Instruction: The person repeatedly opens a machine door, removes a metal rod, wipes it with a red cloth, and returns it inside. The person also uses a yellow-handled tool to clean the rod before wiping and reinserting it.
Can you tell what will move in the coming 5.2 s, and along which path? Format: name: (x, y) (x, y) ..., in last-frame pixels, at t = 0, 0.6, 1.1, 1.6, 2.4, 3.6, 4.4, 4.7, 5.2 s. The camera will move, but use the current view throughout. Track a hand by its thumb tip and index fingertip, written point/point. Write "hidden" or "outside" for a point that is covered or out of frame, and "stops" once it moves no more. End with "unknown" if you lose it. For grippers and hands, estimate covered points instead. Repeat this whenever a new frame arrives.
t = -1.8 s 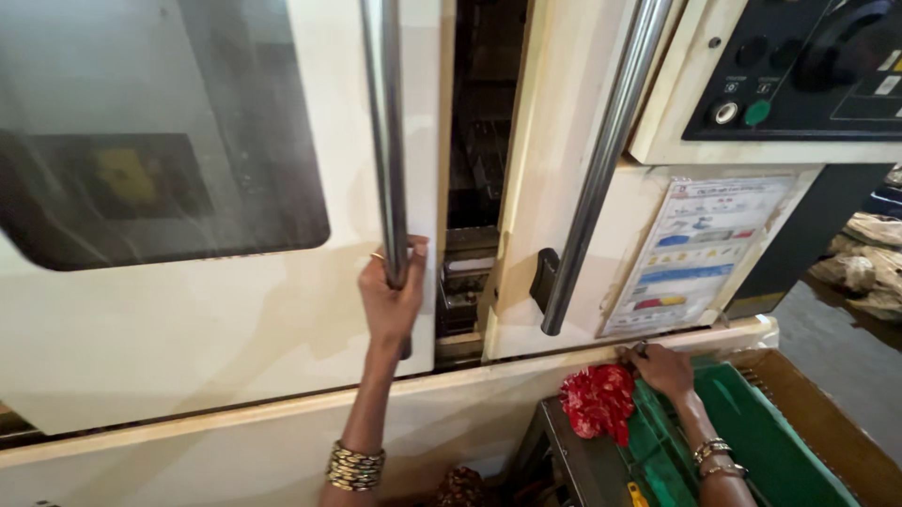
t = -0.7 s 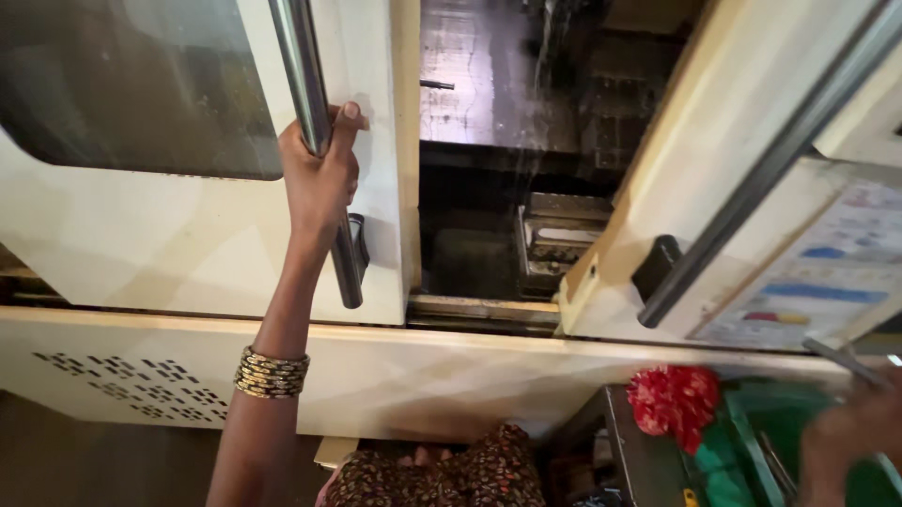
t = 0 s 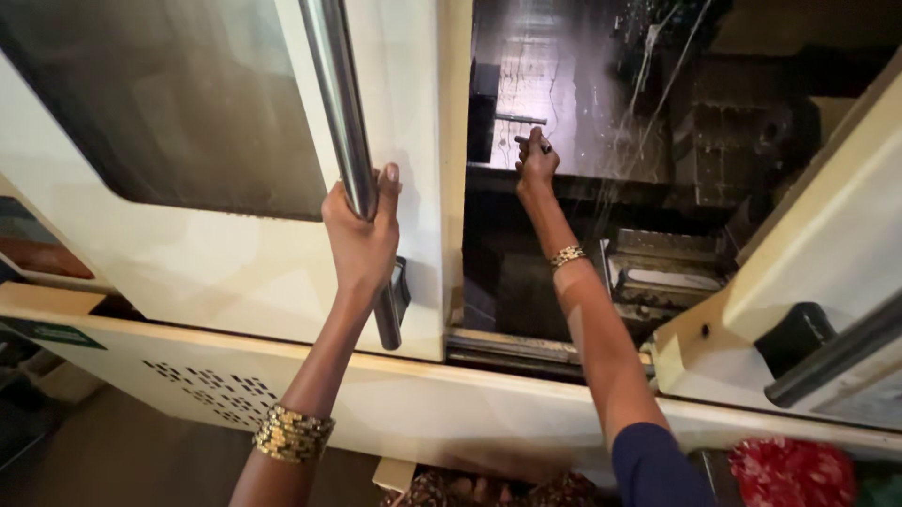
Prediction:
cream sliding machine door with window and steel handle: (240, 169) (223, 155) (223, 145) (222, 148) (224, 162) (328, 199) (441, 216) (519, 206) (593, 189)
metal rod: (544, 144) (524, 132) (512, 111) (509, 105) (504, 107) (531, 110) hidden hidden hidden
metal rod: (519, 118) (506, 113) (524, 112) (524, 121) (519, 124) (885, 296) outside (768, 449) (722, 467)
left hand: (393, 165)/(385, 207) (355, 160)/(346, 200) (346, 158)/(339, 195) (346, 157)/(339, 195) (354, 161)/(346, 199) (357, 207)/(356, 218) (515, 242)/(498, 245) (609, 268)/(599, 259) (722, 283)/(712, 280)
right hand: (536, 121)/(525, 135) (555, 109)/(528, 111) (538, 94)/(526, 107) (511, 112)/(516, 107) (504, 139)/(513, 108) (839, 220)/(871, 238) outside (754, 463)/(771, 452) (717, 478)/(744, 497)

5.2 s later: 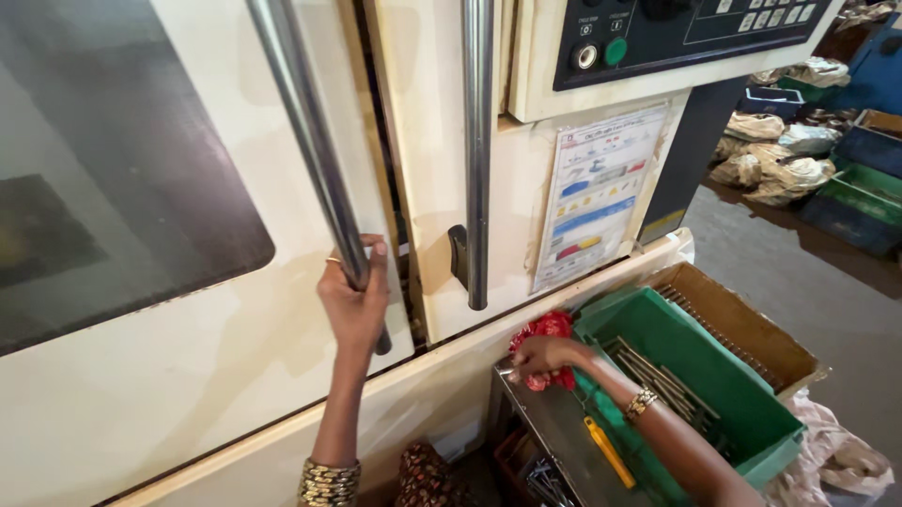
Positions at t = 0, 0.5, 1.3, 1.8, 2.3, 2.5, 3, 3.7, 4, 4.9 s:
cream sliding machine door with window and steel handle: (183, 225) (217, 230) (235, 274) stops
metal rod: (510, 370) (507, 390) (493, 347) (484, 358) (488, 365) (483, 369) (476, 370) (484, 358) (488, 349) (491, 357)
left hand: (381, 245)/(379, 246) (409, 234)/(385, 217) (494, 364)/(449, 335) (485, 362)/(464, 348) (483, 371)/(468, 356) (485, 368)/(466, 351) (488, 368)/(472, 357) (480, 357)/(453, 336) (491, 361)/(445, 337) (499, 365)/(451, 333)
right hand: (514, 380)/(537, 381) (517, 398)/(514, 396) (502, 354)/(491, 332) (494, 364)/(488, 349) (494, 374)/(491, 361) (495, 368)/(491, 358) (496, 361)/(492, 353) (491, 356)/(489, 352) (494, 352)/(493, 315) (491, 353)/(484, 330)

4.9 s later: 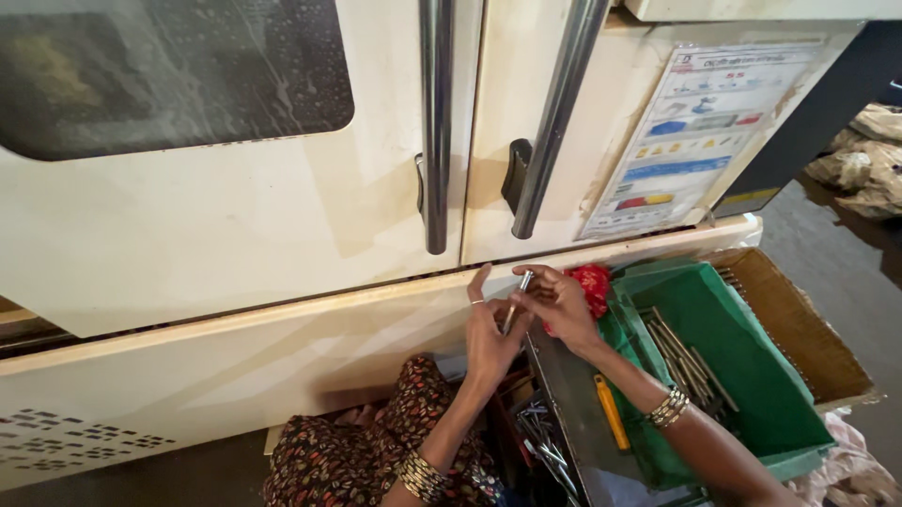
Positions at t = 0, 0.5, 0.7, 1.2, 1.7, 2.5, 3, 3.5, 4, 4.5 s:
metal rod: (516, 301) (517, 305) (516, 304) (518, 299) (511, 303) (511, 303) (486, 299) (488, 289) (491, 295) (515, 303)
left hand: (523, 311)/(481, 267) (520, 311)/(476, 266) (520, 311)/(477, 270) (523, 315)/(481, 272) (516, 311)/(483, 265) (515, 311)/(487, 269) (480, 287)/(475, 272) (476, 286)/(480, 270) (480, 286)/(484, 270) (515, 309)/(499, 277)
right hand: (517, 297)/(516, 272) (524, 288)/(520, 271) (513, 302)/(514, 269) (533, 278)/(514, 269) (523, 284)/(515, 266) (528, 293)/(524, 260) (528, 289)/(529, 278) (492, 334)/(500, 293) (492, 344)/(505, 297) (527, 283)/(516, 288)

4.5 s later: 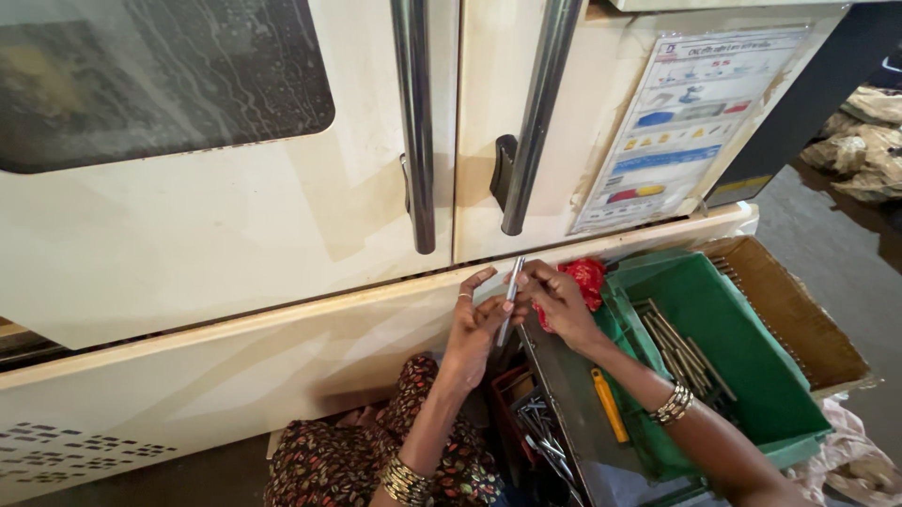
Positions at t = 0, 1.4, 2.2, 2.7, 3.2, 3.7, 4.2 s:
left hand: (511, 305)/(494, 273) (494, 288)/(467, 260) (489, 287)/(471, 256) (498, 294)/(478, 261) (496, 294)/(467, 264) stops
right hand: (523, 279)/(512, 284) (514, 298)/(499, 285) (505, 323)/(517, 298) (512, 325)/(526, 319) (509, 323)/(520, 309) (512, 324)/(523, 318) (501, 323)/(513, 300)

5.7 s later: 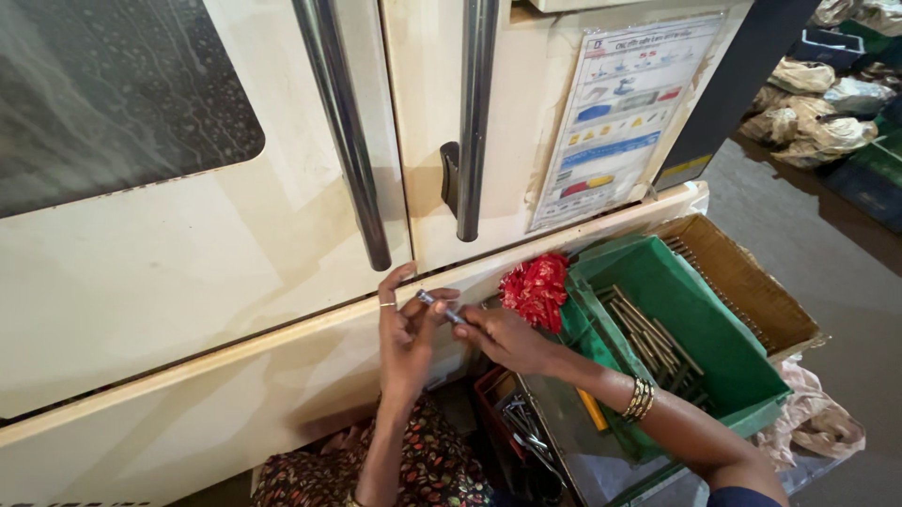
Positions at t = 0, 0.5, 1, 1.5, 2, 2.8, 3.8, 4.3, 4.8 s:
metal rod: (445, 311) (410, 306) (475, 315) (473, 312) (466, 313) (489, 276) (484, 313) (593, 234) (725, 269)
left hand: (441, 303)/(413, 266) (405, 298)/(359, 269) (478, 323)/(448, 282) (472, 317)/(440, 280) (440, 302)/(413, 269) (415, 301)/(379, 278) (484, 321)/(452, 284) (407, 299)/(371, 278) (364, 230)/(317, 211)
right hand: (460, 331)/(462, 327) (474, 343)/(459, 308) (485, 329)/(472, 303) (476, 330)/(467, 315) (475, 310)/(459, 333) (498, 282)/(495, 267) (489, 316)/(471, 294) (582, 237)/(589, 223) (709, 270)/(725, 267)

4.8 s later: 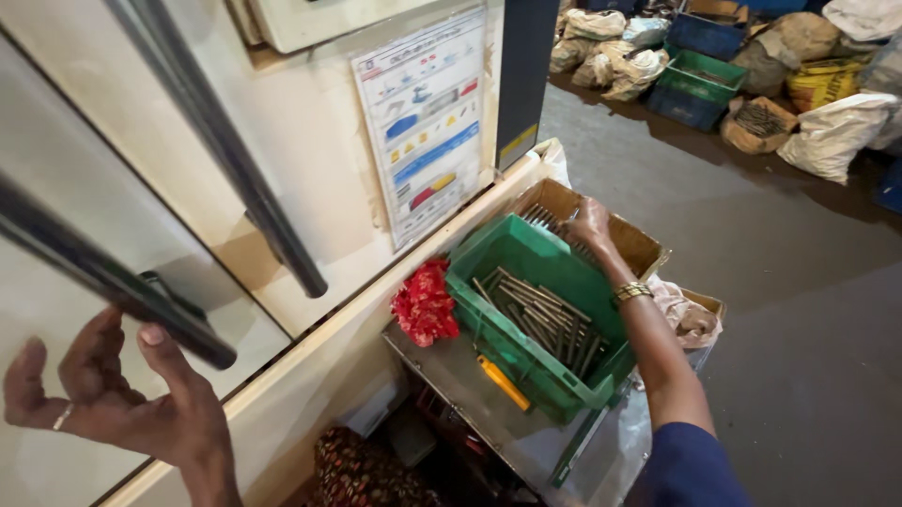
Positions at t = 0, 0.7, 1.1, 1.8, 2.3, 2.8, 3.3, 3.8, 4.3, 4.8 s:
metal rod: hidden hidden hidden hidden hidden hidden hidden (502, 252) (398, 245) (472, 238)
left hand: (153, 346)/(60, 360) (183, 290)/(88, 294) (191, 286)/(103, 281) (193, 290)/(114, 279) (182, 276)/(157, 267) (178, 273)/(158, 269) (185, 275)/(163, 266) (182, 280)/(160, 270) stops
right hand: (561, 224)/(572, 216) (555, 200)/(572, 185) (416, 354)/(396, 322) (412, 345)/(406, 340) (410, 360)/(381, 318) (506, 286)/(515, 282) (508, 304)/(510, 295) (502, 256)/(501, 251) (402, 249)/(387, 228) (474, 252)/(483, 240)

